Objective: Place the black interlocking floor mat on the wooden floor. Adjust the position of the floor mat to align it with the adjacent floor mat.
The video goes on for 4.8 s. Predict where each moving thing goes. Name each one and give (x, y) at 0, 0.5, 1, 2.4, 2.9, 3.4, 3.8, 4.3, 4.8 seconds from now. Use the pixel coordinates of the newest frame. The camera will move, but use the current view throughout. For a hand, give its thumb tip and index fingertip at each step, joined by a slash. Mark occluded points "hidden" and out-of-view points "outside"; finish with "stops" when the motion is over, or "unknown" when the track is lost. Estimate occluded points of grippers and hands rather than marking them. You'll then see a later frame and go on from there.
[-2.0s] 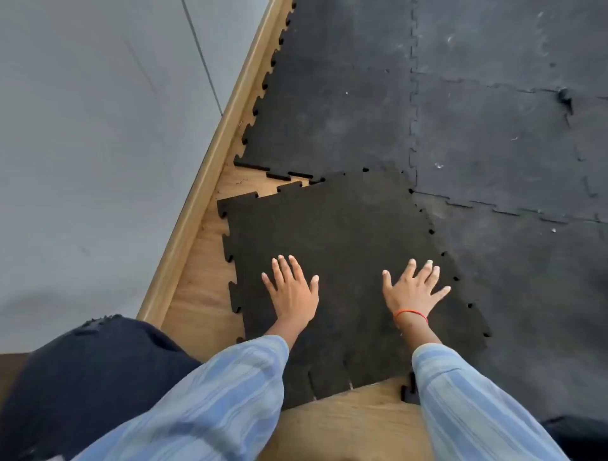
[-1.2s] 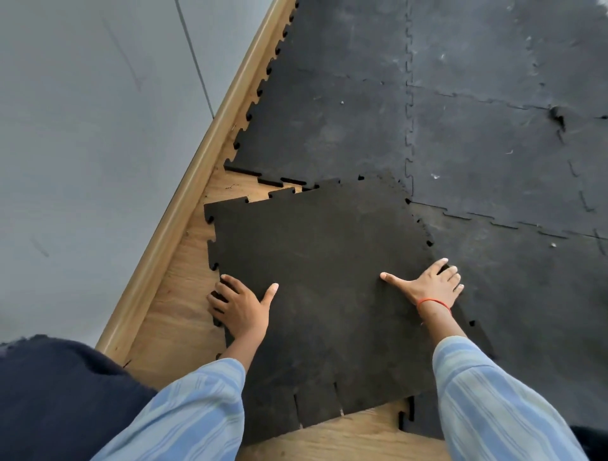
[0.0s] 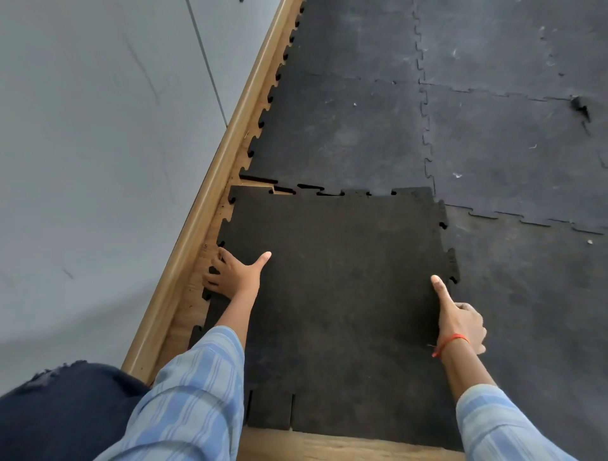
black interlocking floor mat: (333, 297) (333, 295) (320, 295) (315, 299) (325, 299) (326, 291) (321, 294) (314, 290) (310, 290)
left hand: (268, 251)/(218, 247) (256, 238)/(213, 240) (265, 259)/(221, 243) (259, 232)/(214, 236) (237, 211)/(215, 230) (233, 198)/(216, 219) (278, 230)/(238, 222) (331, 256)/(293, 231) (336, 267)/(300, 234)
right hand: (439, 274)/(438, 309) (452, 283)/(443, 321) (409, 314)/(448, 321) (406, 265)/(446, 284) (443, 252)/(444, 271) (438, 245)/(441, 259) (427, 264)/(445, 265) (411, 283)/(448, 275) (409, 292)/(448, 284)

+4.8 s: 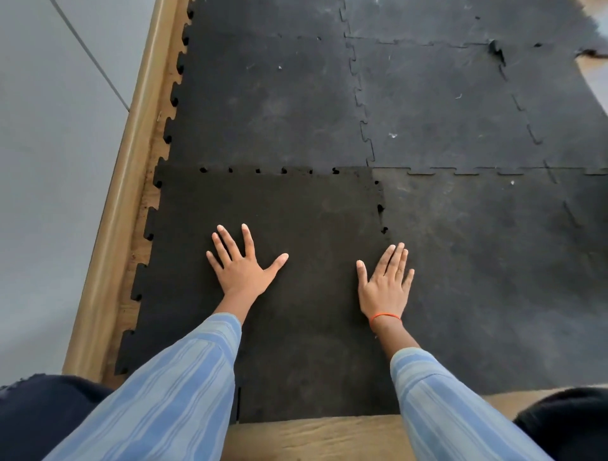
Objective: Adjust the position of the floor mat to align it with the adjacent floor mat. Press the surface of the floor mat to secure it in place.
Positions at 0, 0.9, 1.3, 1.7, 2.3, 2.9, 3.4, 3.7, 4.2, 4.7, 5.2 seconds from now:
left hand: (284, 253)/(241, 225) (288, 248)/(245, 222) (289, 247)/(245, 222) (290, 247)/(245, 222) (289, 248)/(245, 222) (296, 237)/(259, 209) (305, 208)/(291, 180) (308, 194)/(298, 169) (307, 193)/(298, 169) (308, 218)/(294, 178) (250, 216)/(224, 174)
right hand: (361, 263)/(395, 248) (361, 250)/(391, 231) (361, 240)/(389, 221) (363, 274)/(394, 255) (366, 300)/(393, 279) (346, 270)/(361, 252) (347, 208)/(372, 188) (347, 206)/(372, 188) (329, 188)/(344, 167) (335, 195)/(370, 174) (269, 223)/(273, 178)

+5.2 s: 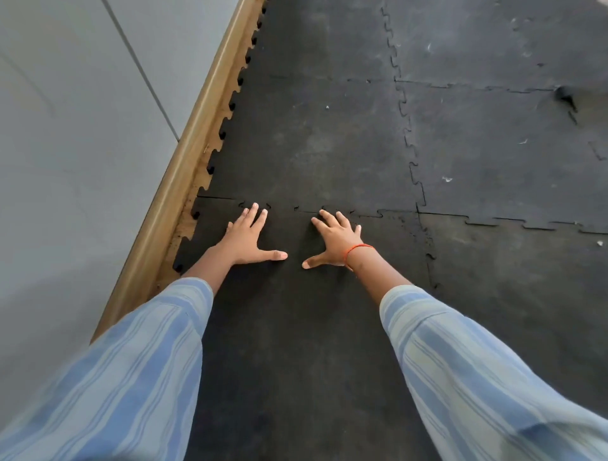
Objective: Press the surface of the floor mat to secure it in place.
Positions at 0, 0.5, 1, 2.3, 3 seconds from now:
left hand: (285, 255)/(262, 209) (286, 256)/(281, 203) (272, 251)/(237, 203) (368, 337)/(348, 296) (353, 389)/(327, 342)
right hand: (305, 265)/(313, 217) (304, 260)/(297, 217) (308, 261)/(340, 211) (411, 318)/(423, 309) (409, 392)/(436, 373)

